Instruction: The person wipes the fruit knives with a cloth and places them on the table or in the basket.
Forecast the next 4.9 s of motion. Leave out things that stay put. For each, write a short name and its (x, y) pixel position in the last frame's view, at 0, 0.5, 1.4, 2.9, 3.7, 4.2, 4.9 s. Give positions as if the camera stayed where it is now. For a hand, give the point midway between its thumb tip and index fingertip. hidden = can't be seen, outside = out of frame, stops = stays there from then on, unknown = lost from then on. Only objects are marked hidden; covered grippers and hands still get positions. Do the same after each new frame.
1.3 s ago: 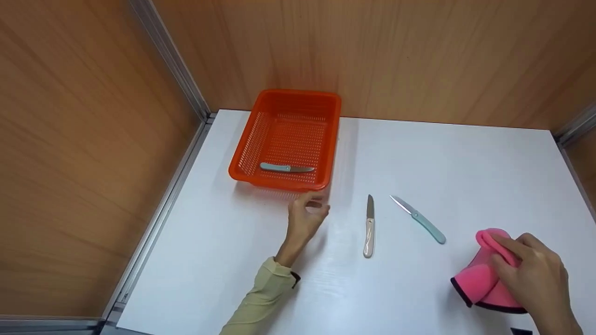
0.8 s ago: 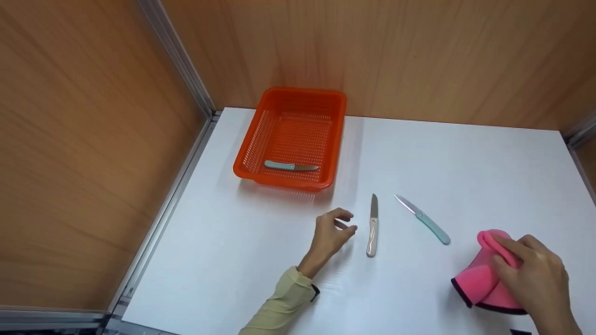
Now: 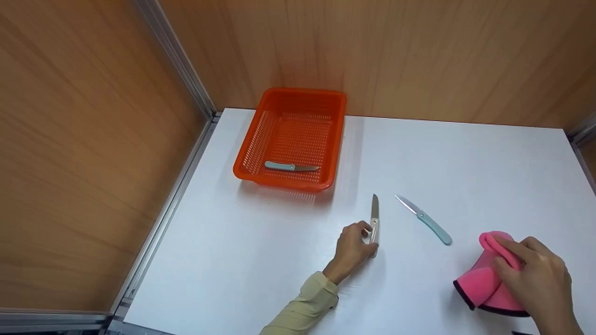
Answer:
cream handled fruit knife: (374, 225) (375, 224) (370, 221) (392, 229) (400, 239) (398, 239) (394, 237)
pink cloth with black trim: (489, 273) (489, 274) (492, 278) (469, 260) (435, 251) (432, 249) (439, 251)
left hand: (370, 239) (370, 237) (357, 226) (363, 236) (372, 246) (368, 247) (363, 242)
right hand: (498, 250) (498, 251) (501, 254) (480, 234) (431, 237) (423, 243) (434, 237)

